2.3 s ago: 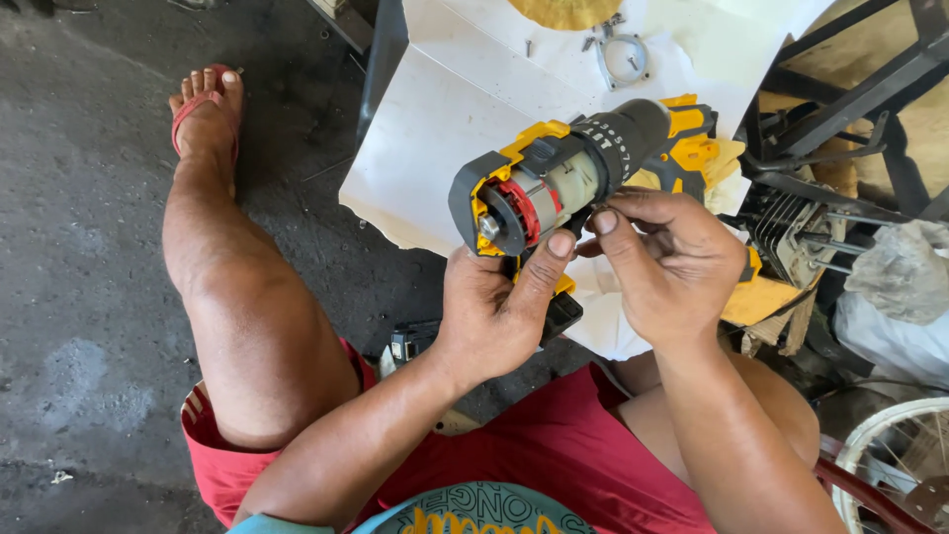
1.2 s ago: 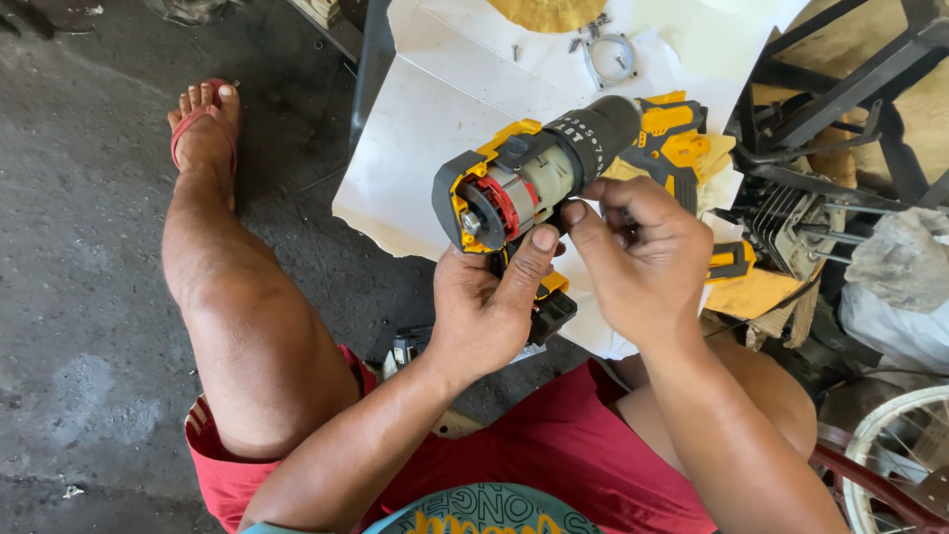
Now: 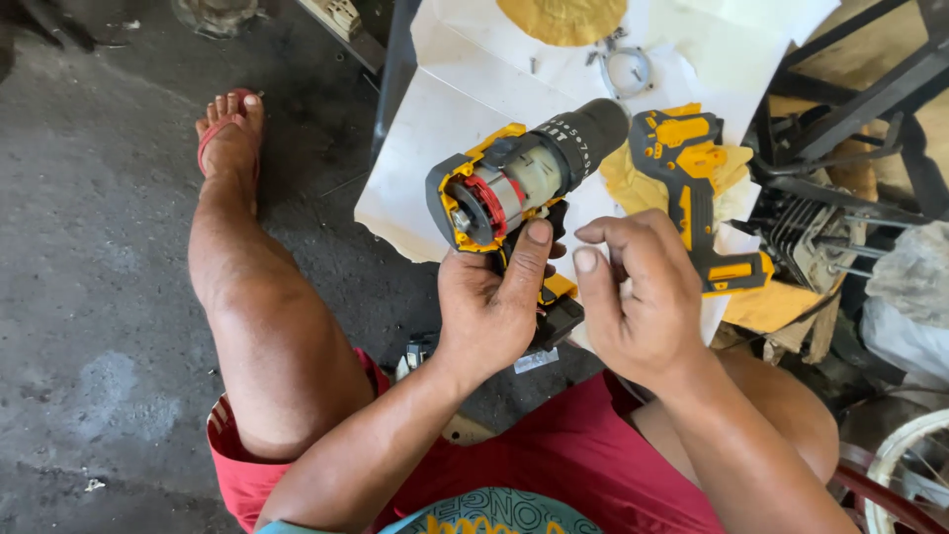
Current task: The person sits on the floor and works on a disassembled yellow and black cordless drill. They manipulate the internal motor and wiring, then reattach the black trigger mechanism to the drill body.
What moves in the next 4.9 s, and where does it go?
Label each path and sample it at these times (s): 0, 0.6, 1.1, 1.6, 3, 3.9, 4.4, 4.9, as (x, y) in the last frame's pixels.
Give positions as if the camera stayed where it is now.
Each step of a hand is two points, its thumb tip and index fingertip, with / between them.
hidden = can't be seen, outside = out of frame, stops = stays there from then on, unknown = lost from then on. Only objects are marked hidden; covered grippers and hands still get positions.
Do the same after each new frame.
yellow and black cordless drill: (531, 177) (535, 180) (532, 179) (540, 184) (552, 195) (539, 190) stops
small clear plastic piece: hidden (595, 229) (598, 218) (576, 220) hidden (580, 226) (577, 222) (606, 229)
left hand: (545, 226)/(547, 205) (548, 231)/(548, 220) (543, 226)/(544, 214) (553, 223)/(553, 209) (557, 237)/(561, 231) (554, 232)/(559, 227) stops
right hand: (596, 246)/(588, 222) (599, 234)/(604, 226) (599, 232)/(611, 223) (589, 224)/(590, 228) (593, 225)/(592, 231) (596, 231)/(595, 220) (596, 229)/(591, 219) (616, 240)/(619, 236)

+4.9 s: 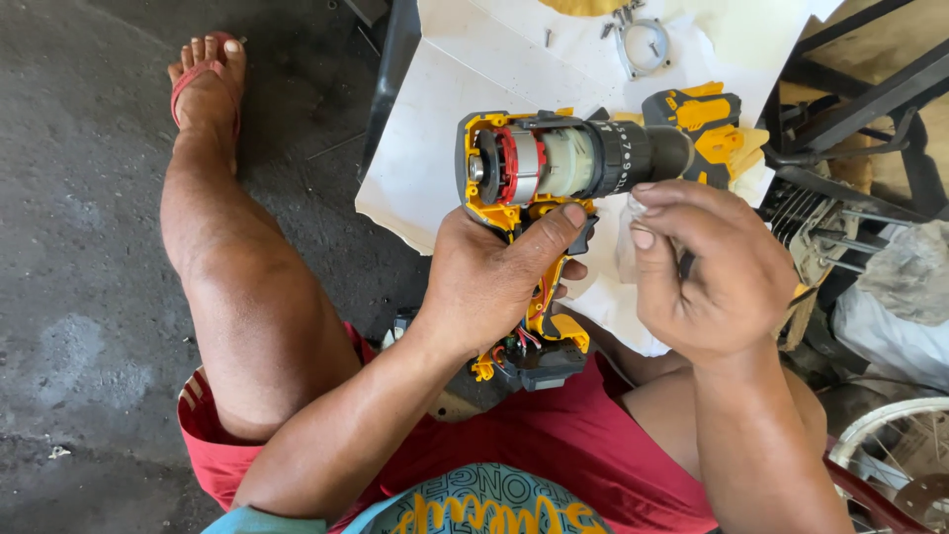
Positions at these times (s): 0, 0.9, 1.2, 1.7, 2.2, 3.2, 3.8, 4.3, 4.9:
yellow and black cordless drill: (564, 162) (570, 161) (573, 163) (584, 168) (591, 175) (596, 177) (582, 171) (574, 166) (559, 165)
small clear plastic piece: (636, 209) (622, 215) (609, 218) (612, 219) (607, 222) (611, 222) (608, 215) (606, 211) hidden
left hand: (578, 208)/(587, 199) (581, 209)/(588, 195) (582, 212)/(590, 195) (585, 220)/(588, 211) (587, 224)/(592, 213) (589, 229)/(593, 219) (582, 220)/(590, 214) (588, 218)/(593, 194) (589, 212)/(586, 179)
right hand: (647, 222)/(648, 218) (632, 223)/(633, 215) (627, 226)/(638, 215) (618, 229)/(633, 217) (627, 216)/(634, 215) (627, 223)/(633, 221) (621, 221)/(618, 217) (634, 220)/(636, 214) (631, 215)/(626, 226)

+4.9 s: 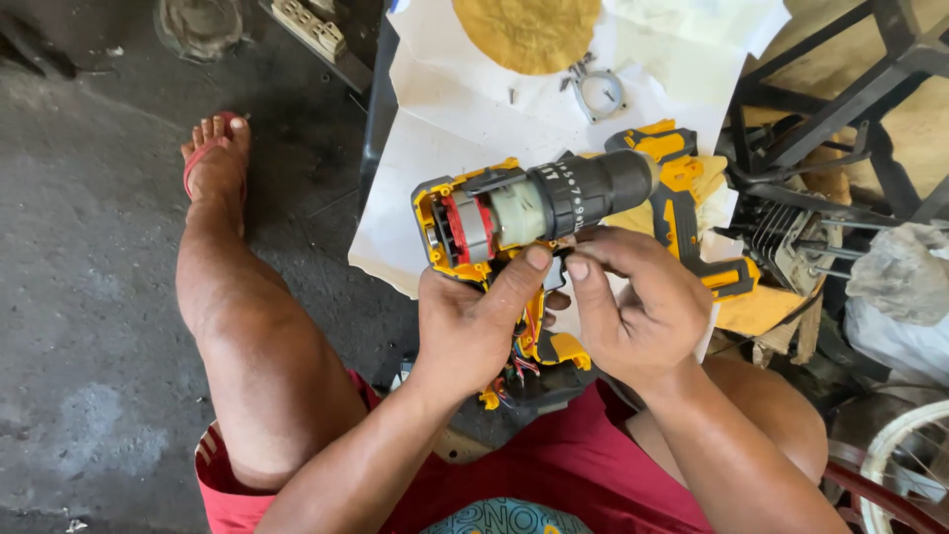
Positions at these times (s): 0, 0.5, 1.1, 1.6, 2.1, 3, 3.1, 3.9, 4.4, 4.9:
yellow and black cordless drill: (517, 211) (538, 228) (512, 209) (756, 423) (703, 342) (542, 222) (548, 215) (518, 191) (514, 186) (576, 205)
left hand: (548, 250)/(543, 220) (558, 260)/(556, 255) (544, 249)/(539, 257) (770, 488)/(768, 442) (668, 409)/(702, 385) (567, 277)/(553, 276) (575, 272)/(561, 272) (534, 257)/(534, 266) (530, 255)/(529, 261) (590, 263)/(582, 255)
right hand: (586, 249)/(584, 259) (586, 262)/(576, 268) (598, 239)/(574, 242) unknown

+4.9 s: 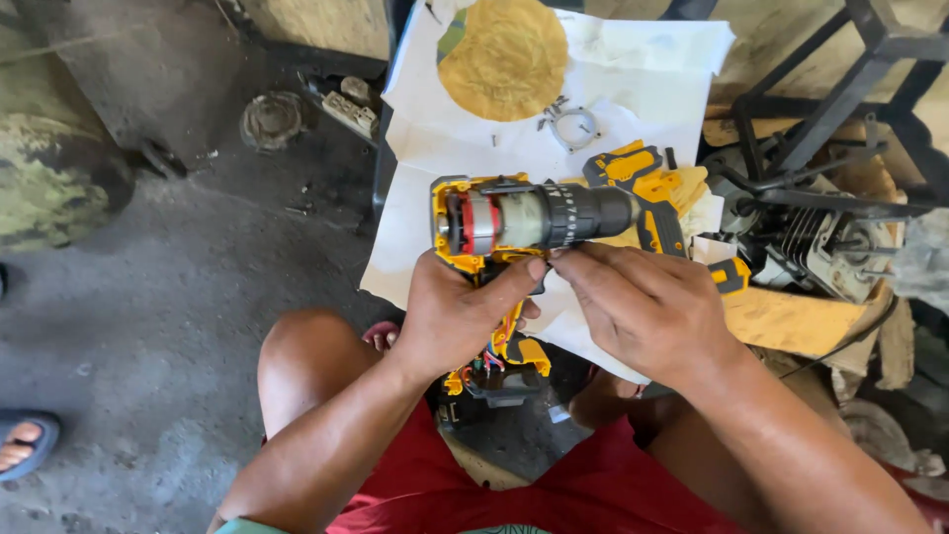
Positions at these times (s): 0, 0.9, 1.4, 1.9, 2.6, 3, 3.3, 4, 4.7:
yellow and black cordless drill: (520, 217) (525, 222) (524, 221) (522, 236) (535, 220) (518, 212) (503, 207) (527, 200) (535, 205)
left hand: (538, 263)/(534, 259) (534, 253)/(532, 239) (531, 253)/(527, 230) (528, 266)/(522, 240) (542, 264)/(540, 250) (534, 258)/(532, 239) (529, 248)/(524, 243) (549, 243)/(550, 242) (553, 251)/(560, 239)
right hand: (577, 267)/(560, 257) (573, 261)/(570, 270) (582, 255)/(572, 263) (576, 265)/(564, 264) (573, 259)/(574, 255) (591, 248)/(586, 233) (608, 238)/(600, 242) (628, 247)/(624, 217) (577, 254)/(569, 244)

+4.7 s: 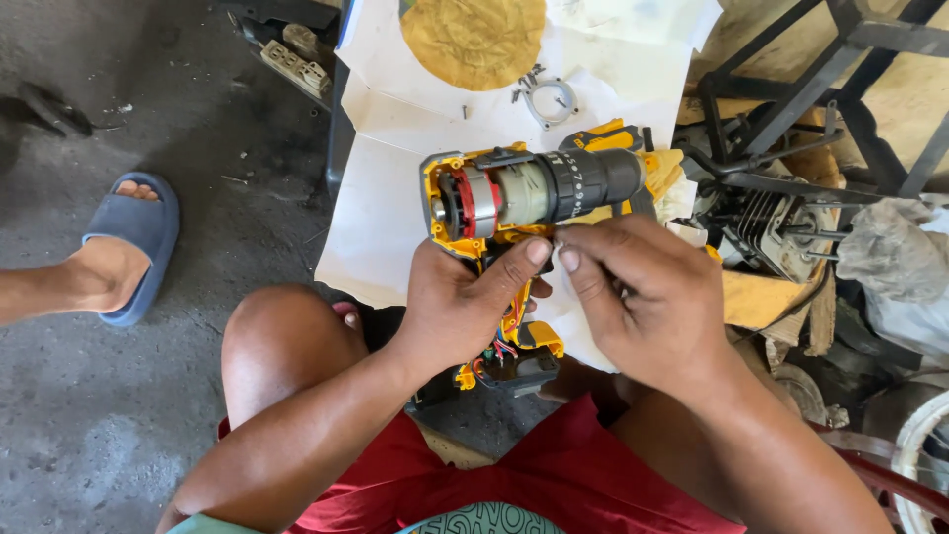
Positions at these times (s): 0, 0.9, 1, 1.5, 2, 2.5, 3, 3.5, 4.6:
left hand: (542, 245)/(547, 229) (538, 236)/(544, 223) (540, 235)/(547, 215) (531, 236)/(540, 226) (533, 248)/(541, 212) (531, 246)/(536, 210) (533, 248)/(535, 205) (524, 246)/(535, 224) (518, 229)/(538, 226)
right hand: (569, 249)/(560, 238) (616, 243)/(597, 241) (623, 226)/(617, 211) (584, 225)/(583, 228) (583, 233)/(609, 227) (575, 246)/(574, 234) (582, 233)/(580, 226) (577, 230)/(585, 225) (579, 233)/(580, 215)

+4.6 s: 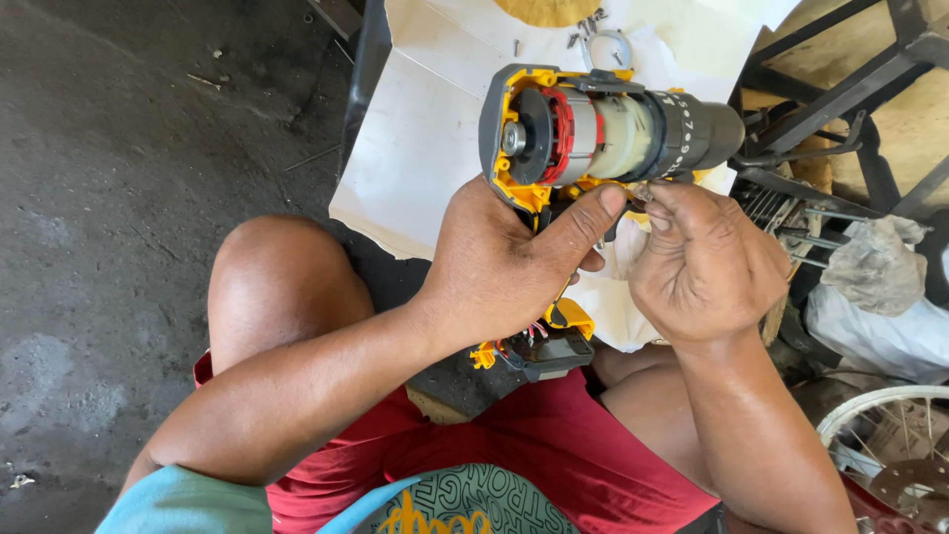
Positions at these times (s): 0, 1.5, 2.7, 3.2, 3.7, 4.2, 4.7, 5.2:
yellow and black cordless drill: (621, 138) (612, 131) (631, 151) (627, 142) (607, 156) (586, 149) (561, 123) (569, 107)
left hand: (618, 194)/(628, 193) (614, 190)/(614, 201) (621, 209)/(618, 219) (621, 197)/(623, 204) (627, 215)/(628, 212) (619, 205)/(627, 151) (581, 165)/(582, 150) (596, 155)/(586, 168)
right hand: (662, 207)/(663, 187) (658, 207)/(656, 190) (665, 226)/(656, 210) (661, 204)/(653, 192) (651, 258)/(663, 231) (665, 228)/(692, 214) (629, 190)/(643, 177) (664, 170)/(652, 166)

